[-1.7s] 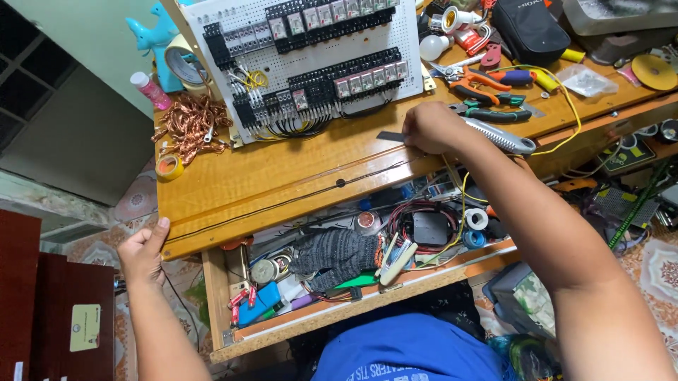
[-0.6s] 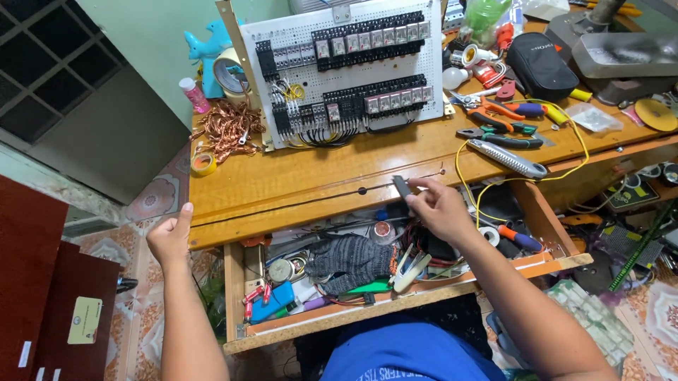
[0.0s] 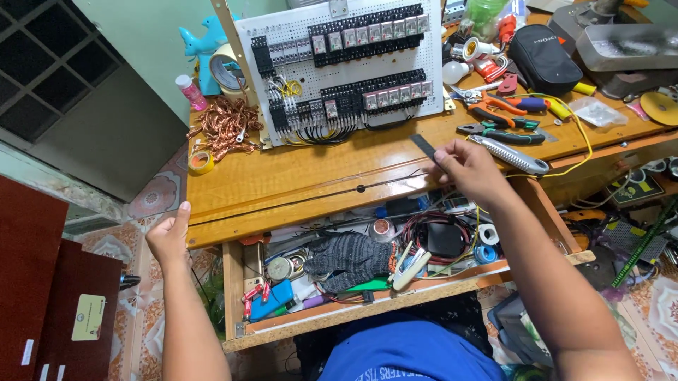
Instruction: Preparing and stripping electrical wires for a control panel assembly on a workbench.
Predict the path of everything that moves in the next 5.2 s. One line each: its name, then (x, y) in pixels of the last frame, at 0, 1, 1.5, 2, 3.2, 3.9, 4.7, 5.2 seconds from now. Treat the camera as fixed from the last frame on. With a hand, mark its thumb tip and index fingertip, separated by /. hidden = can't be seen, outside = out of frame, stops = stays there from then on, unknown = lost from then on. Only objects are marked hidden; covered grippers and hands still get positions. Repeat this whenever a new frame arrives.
thin black wire: (309, 199) (306, 200) (310, 198) (307, 199) (304, 200) (306, 200) (306, 199) (290, 202)
right hand: (434, 157)/(431, 158) (428, 145)/(431, 142) (412, 168)/(413, 170) (401, 162)/(409, 166) (406, 174)/(409, 170) (393, 175)/(399, 172) (379, 169)/(383, 167) (274, 192)/(289, 191)

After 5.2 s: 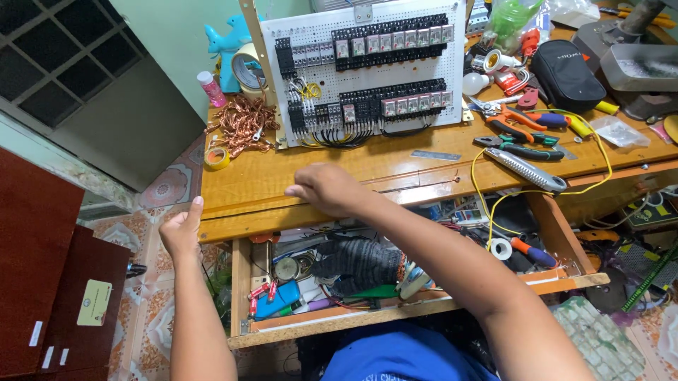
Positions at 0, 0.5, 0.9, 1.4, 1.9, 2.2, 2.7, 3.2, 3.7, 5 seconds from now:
thin black wire: (302, 203) (318, 202) (318, 199) (332, 212) (336, 211) (338, 211) (322, 213) (345, 186) (319, 185) (323, 197)
loose utility knife blade: (435, 156) (435, 156) (435, 156) (435, 156) (435, 156) (435, 156) (435, 156) (425, 155) (432, 149) (427, 199)
left hand: (199, 199)/(198, 226) (195, 201)/(195, 226) (191, 201)/(186, 194) (406, 192)/(403, 176) (416, 173)/(413, 172) (414, 174)/(411, 174) (394, 192)/(389, 189) (334, 190)/(328, 190) (235, 192)/(229, 194) (205, 196)/(195, 199)
right hand: (288, 193)/(303, 193) (421, 149)/(418, 138) (434, 181)/(433, 180) (435, 181)/(436, 175) (435, 179)/(435, 175) (435, 179)/(436, 175) (435, 178)/(434, 168) (438, 158)/(438, 149) (442, 155)/(446, 146) (426, 202)/(428, 186)

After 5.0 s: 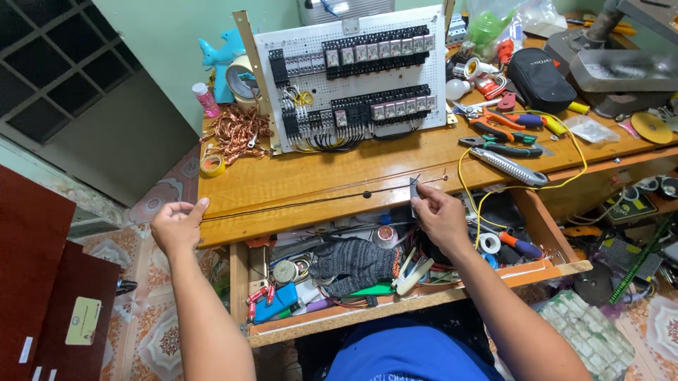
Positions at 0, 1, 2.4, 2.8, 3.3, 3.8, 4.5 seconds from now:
loose utility knife blade: (414, 193) (414, 186) (425, 190) (411, 188) (409, 188) (365, 201) (410, 185)
right hand: (415, 200)/(416, 185) (413, 191)/(415, 176) (430, 195)/(429, 178) (413, 194)/(413, 180) (410, 196)/(414, 183) (364, 210)/(366, 196) (413, 189)/(413, 177)

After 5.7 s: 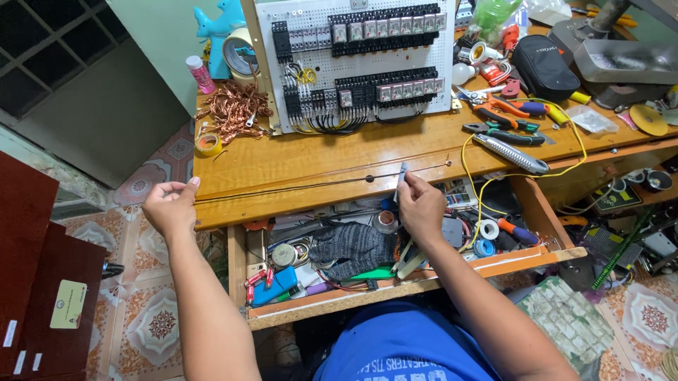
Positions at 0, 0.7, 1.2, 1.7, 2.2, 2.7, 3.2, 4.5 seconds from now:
loose utility knife blade: (402, 178) (417, 164) (407, 174) (402, 174) (404, 173) (401, 175) (404, 174) (397, 175)
right hand: (400, 186)/(404, 173) (417, 171)/(419, 155) (410, 180)/(411, 167) (405, 180)/(405, 167) (407, 180)/(409, 167) (401, 182)/(405, 170) (407, 179)/(409, 168) (400, 182)/(401, 171)

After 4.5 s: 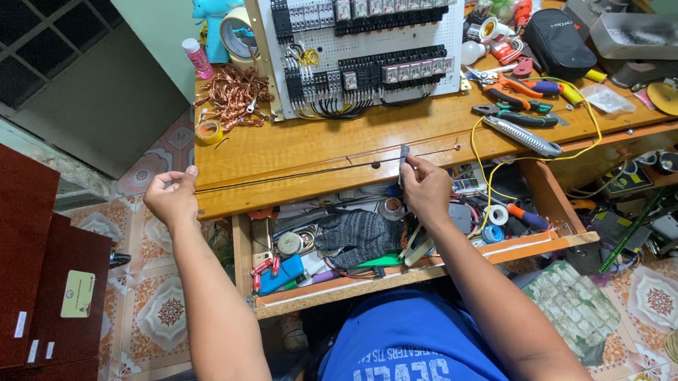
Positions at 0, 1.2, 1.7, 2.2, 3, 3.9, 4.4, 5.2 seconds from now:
loose utility knife blade: (404, 160) (408, 158) (405, 160) (409, 159) (403, 162) (376, 159) (401, 159) (398, 163)
right hand: (407, 167)/(408, 156) (409, 163)/(413, 150) (409, 166)/(410, 154) (415, 164)/(417, 150) (406, 168)/(408, 156) (378, 173)/(382, 155) (405, 166)/(405, 154) (403, 168)/(403, 156)

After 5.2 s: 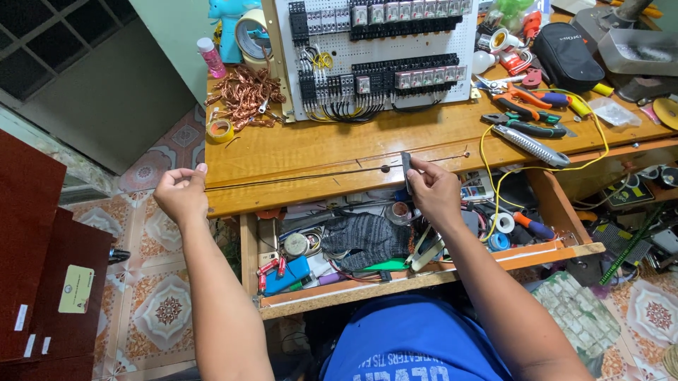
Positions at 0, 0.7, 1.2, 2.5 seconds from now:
loose utility knife blade: (407, 167) (429, 166) (408, 167) (413, 165)
right hand: (412, 172)/(412, 161) (431, 175)/(438, 176) (415, 174)/(418, 169) (418, 180)/(417, 167)

